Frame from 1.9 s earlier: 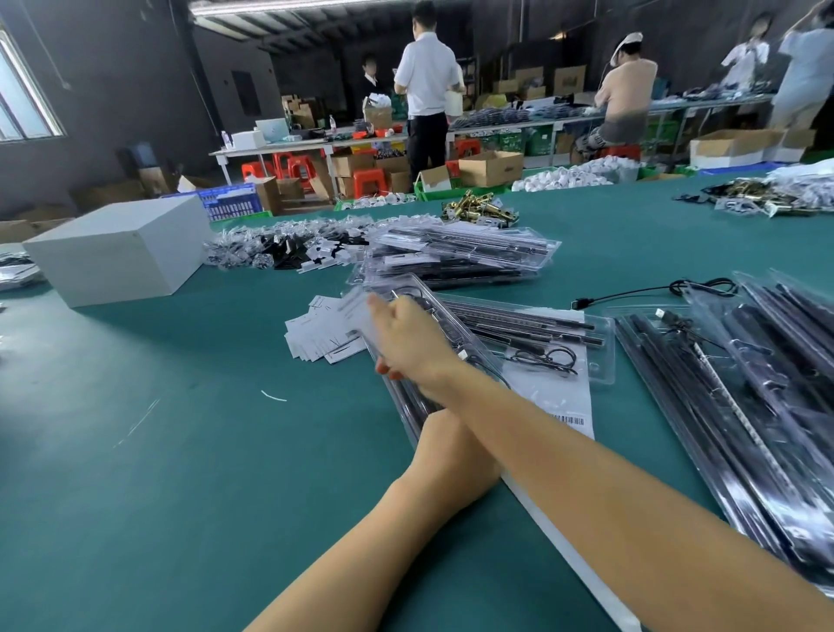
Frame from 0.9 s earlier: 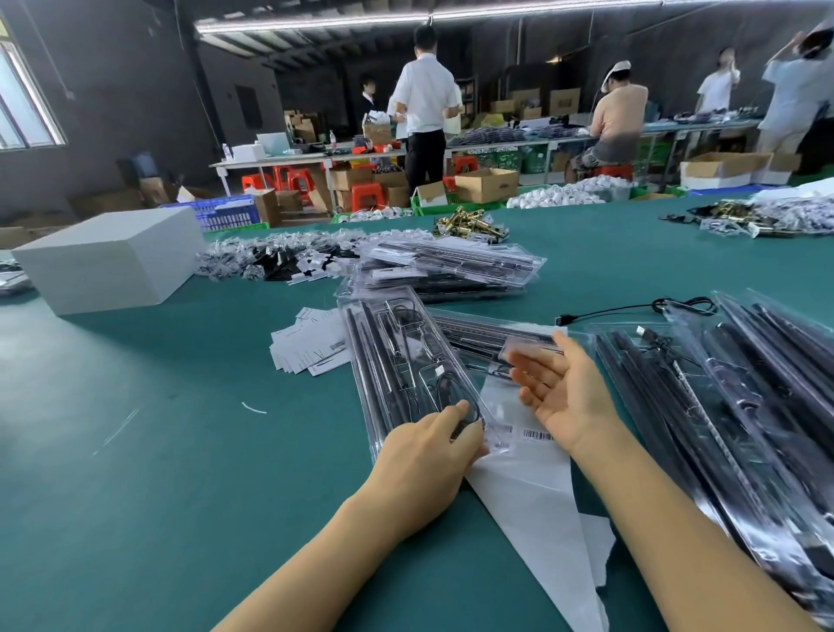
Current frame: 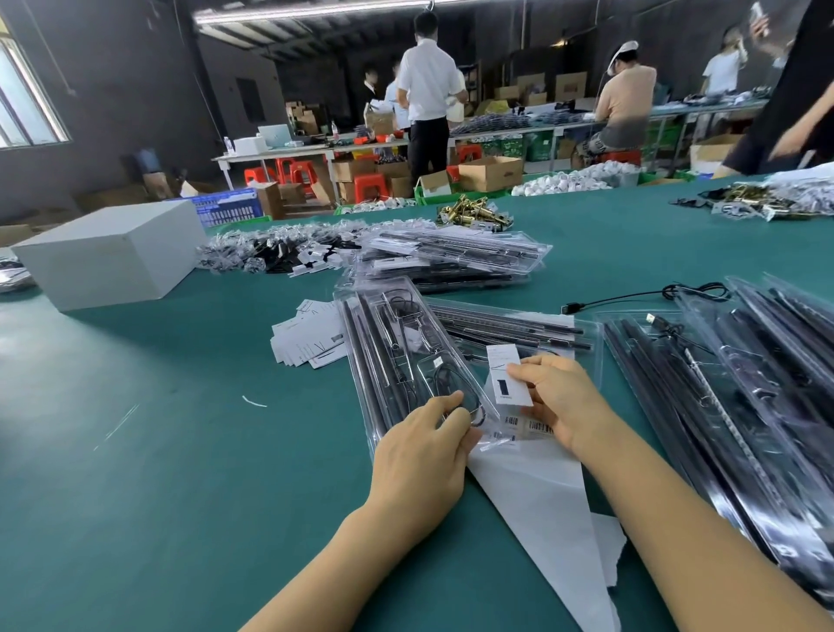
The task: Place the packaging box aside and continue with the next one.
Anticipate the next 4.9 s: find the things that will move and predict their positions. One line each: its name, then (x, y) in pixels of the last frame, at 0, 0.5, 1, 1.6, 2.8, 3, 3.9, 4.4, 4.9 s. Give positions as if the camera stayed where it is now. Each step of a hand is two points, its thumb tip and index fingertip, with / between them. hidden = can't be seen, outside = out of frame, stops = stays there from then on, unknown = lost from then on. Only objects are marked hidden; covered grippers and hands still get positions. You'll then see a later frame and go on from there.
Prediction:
small white instruction card: (507, 375) (502, 372) (467, 395) (468, 385) (452, 385) (451, 388) (455, 395) (455, 391) (450, 376)
left hand: (471, 424)/(457, 434) (458, 415)/(445, 435) (460, 417)/(444, 436) (461, 417)/(444, 435) (464, 417)/(446, 434) (467, 421)/(447, 437) (486, 452)/(461, 446) (473, 454)/(464, 450) (453, 407)/(447, 428)
right hand: (504, 370)/(506, 368) (498, 367)/(501, 366) (461, 384)/(462, 387) (463, 369)/(474, 375) (453, 383)/(457, 379) (455, 393)/(454, 386) (492, 398)/(467, 394) (468, 392)/(496, 412) (451, 410)/(454, 408)

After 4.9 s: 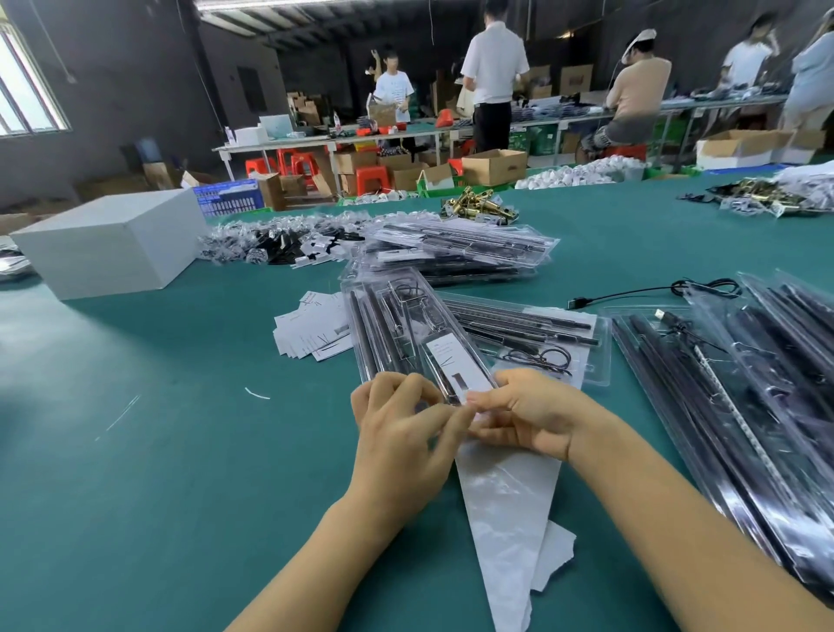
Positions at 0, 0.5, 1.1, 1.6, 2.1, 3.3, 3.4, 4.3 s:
clear blister package with black lamp parts: (414, 354) (401, 347) (346, 324) (343, 317) (349, 319) (365, 347) (365, 339) (418, 341)
small white instruction card: (459, 369) (472, 356) (455, 332) (457, 328) (459, 328) (439, 337) (447, 340) (505, 364)
white label backing sheet: (508, 482) (508, 482) (508, 482) (508, 482) (508, 482) (508, 482) (508, 482) (478, 439)
left hand: (463, 400)/(456, 421) (377, 366)/(379, 368) (391, 380)/(377, 349) (393, 379)/(376, 350) (393, 379)/(372, 351) (346, 344)/(358, 348) (331, 335)/(355, 337) (431, 440)/(468, 434)
right hand: (460, 403)/(462, 401) (498, 393)/(499, 355) (497, 357)/(491, 360) (502, 356)/(497, 354) (504, 357)/(497, 354) (496, 373)/(472, 340) (482, 368)/(471, 350) (536, 325)/(544, 351)

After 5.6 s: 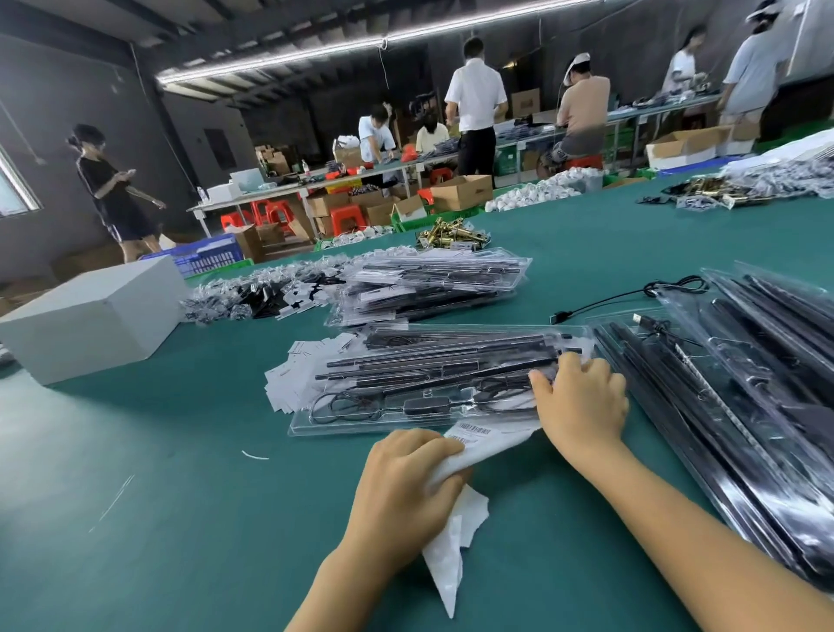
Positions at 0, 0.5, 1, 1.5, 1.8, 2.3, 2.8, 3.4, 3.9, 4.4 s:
small white instruction card: (506, 397) hidden hidden hidden (521, 388) stops
white label backing sheet: (472, 450) (427, 434) (458, 395) (628, 197) (642, 184) (483, 442) (450, 417) (443, 453) (437, 476) (436, 472)
barcode sticker: hidden hidden hidden hidden hidden (493, 392) (464, 393) (443, 420) (435, 423) (444, 424)
left hand: (461, 468)/(465, 453) (405, 424)/(408, 414) (364, 404)/(389, 397) (358, 403)/(382, 408) (360, 407)/(384, 410) (406, 405)/(409, 407) (423, 448)/(421, 422) (426, 442)/(421, 423) (412, 422)/(424, 422) (426, 440)/(425, 422)
right hand: (539, 368)/(566, 369) (465, 392)/(479, 438) (488, 341)/(493, 381) (629, 248)/(645, 257) (650, 242)/(660, 240) (486, 417)/(477, 391) (469, 412)/(459, 377) (453, 427)/(451, 403) (419, 445)/(427, 413) (427, 442)/(438, 430)

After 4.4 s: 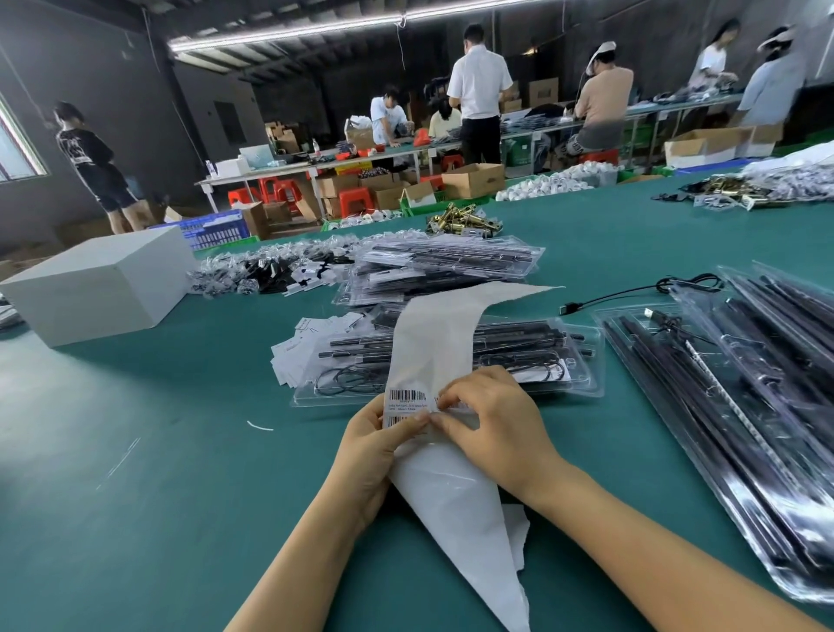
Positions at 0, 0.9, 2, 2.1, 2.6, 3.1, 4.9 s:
white label backing sheet: (440, 450) (445, 430) (458, 410) (466, 420) (551, 411) (593, 442) (612, 444)
barcode sticker: (450, 404) (471, 398) (582, 304) (596, 288) (628, 249) (606, 271) (458, 385)
left hand: (432, 418)/(431, 401) (434, 413)/(429, 397) (356, 396)/(374, 390) (389, 397)/(387, 386) (473, 375)/(497, 358) (609, 498)/(626, 485) (358, 355)/(340, 351)
right hand: (432, 420)/(443, 410) (452, 391)/(453, 391) (588, 313)/(576, 315) (591, 303)/(583, 301) (613, 284)/(609, 264) (598, 307)/(589, 279) (472, 383)/(469, 375)

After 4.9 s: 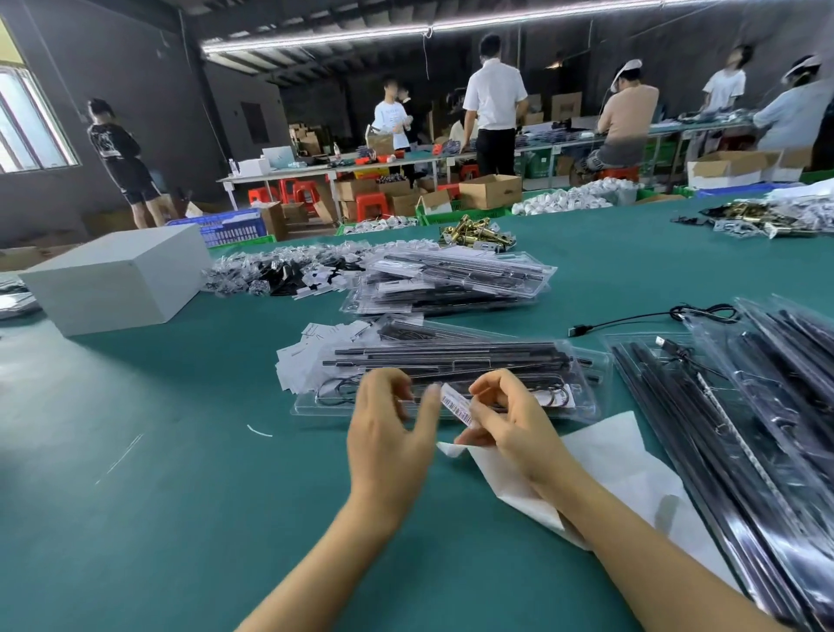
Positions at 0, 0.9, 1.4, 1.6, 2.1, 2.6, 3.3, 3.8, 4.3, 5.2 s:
barcode sticker: (457, 405) (431, 422) (425, 435) (426, 427) (419, 405) (343, 381) (375, 393) stops
left hand: (357, 370)/(340, 364) (418, 411)/(417, 413) (427, 423)/(441, 393) (431, 429)/(439, 389) (395, 403)/(404, 402) (335, 375)/(331, 371) (365, 373)/(365, 384) (363, 376)/(363, 385) (366, 379)/(362, 385) (374, 372)/(353, 386)
right hand: (472, 404)/(469, 396) (438, 425)/(439, 425) (435, 422)/(443, 425) (441, 429)/(447, 426) (442, 414)/(440, 398) (460, 405)/(454, 377) (469, 408)/(457, 382) stops

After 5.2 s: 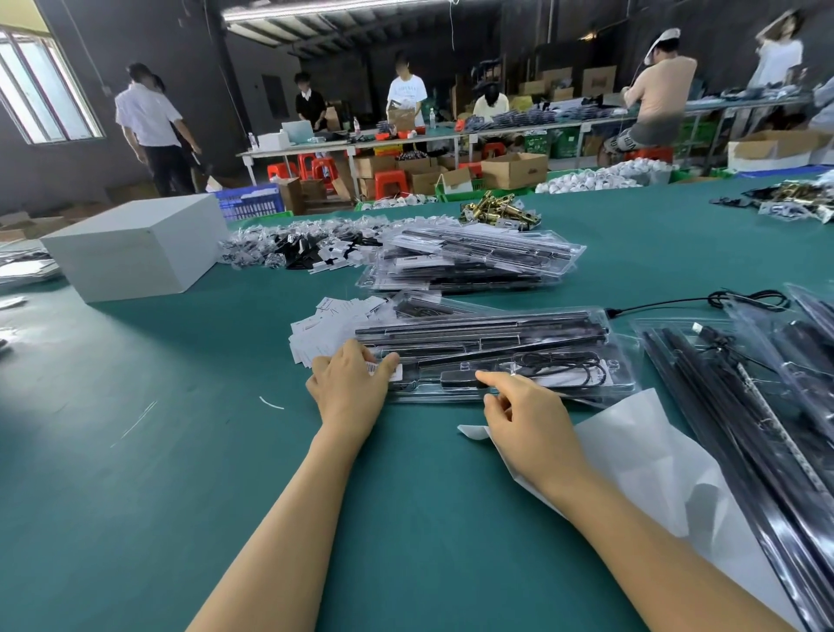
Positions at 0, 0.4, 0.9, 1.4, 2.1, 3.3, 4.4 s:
clear blister package with black lamp parts: (480, 356) (478, 357) (477, 357) (476, 357) (473, 349) (428, 344) (483, 212)
small white instruction card: (571, 375) (571, 375) (571, 375) (571, 375) (571, 375) hidden (412, 212)
white label backing sheet: (648, 469) (648, 469) (648, 469) (648, 469) (648, 469) (648, 469) (575, 447)
barcode sticker: (392, 373) (386, 373) (382, 375) (386, 373) (394, 355) (436, 341) hidden
left hand: (389, 348)/(368, 362) (372, 363)/(364, 368) (355, 361)/(347, 361) (383, 357)/(347, 351) (351, 354)/(331, 340) (502, 431)/(523, 402) (498, 418)/(514, 406)
right hand: (489, 392)/(474, 366) (491, 392)/(473, 367) (490, 393)/(473, 367) (492, 392)/(472, 367) (480, 395)/(495, 356) (520, 350)/(527, 343) (495, 226)/(486, 234)

